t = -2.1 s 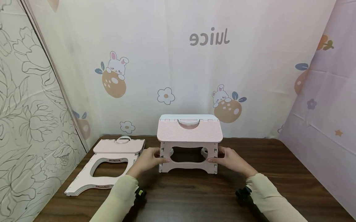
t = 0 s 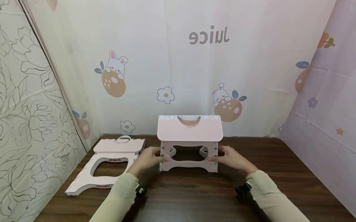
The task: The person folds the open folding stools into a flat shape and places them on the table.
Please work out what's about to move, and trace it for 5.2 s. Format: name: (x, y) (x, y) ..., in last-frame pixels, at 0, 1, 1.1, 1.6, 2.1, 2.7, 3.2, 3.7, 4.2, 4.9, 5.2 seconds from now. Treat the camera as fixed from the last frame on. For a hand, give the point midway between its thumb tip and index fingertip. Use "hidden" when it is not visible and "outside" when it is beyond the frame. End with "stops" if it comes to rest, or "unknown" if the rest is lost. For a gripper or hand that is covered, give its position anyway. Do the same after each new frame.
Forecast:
left hand: (174, 157) (174, 157) (174, 157) (174, 157) (174, 158) (174, 157) (174, 157) (174, 158) (172, 153) (168, 144) (168, 142)
right hand: (215, 154) (215, 154) (215, 154) (215, 154) (215, 155) (215, 155) (214, 155) (215, 155) (217, 151) (221, 147) (221, 143)

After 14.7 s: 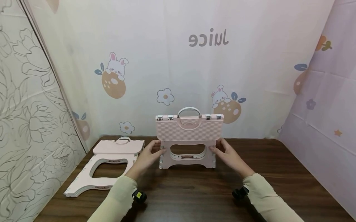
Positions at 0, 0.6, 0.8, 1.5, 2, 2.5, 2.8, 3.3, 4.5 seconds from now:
right hand: (217, 145) (218, 146) (218, 146) (218, 145) (218, 145) (218, 146) (218, 148) (218, 149) (218, 153)

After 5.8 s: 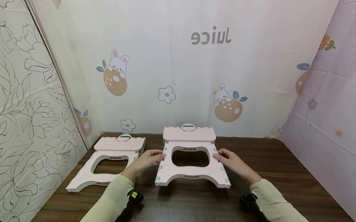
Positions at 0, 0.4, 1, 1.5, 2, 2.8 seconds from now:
pink folding stool: (190, 144) (190, 145) (195, 144) (202, 144) (210, 145) hidden
left hand: (169, 155) (170, 154) (176, 155) (182, 155) (191, 157) unknown
right hand: (220, 157) (221, 157) (225, 157) (232, 156) (241, 158) unknown

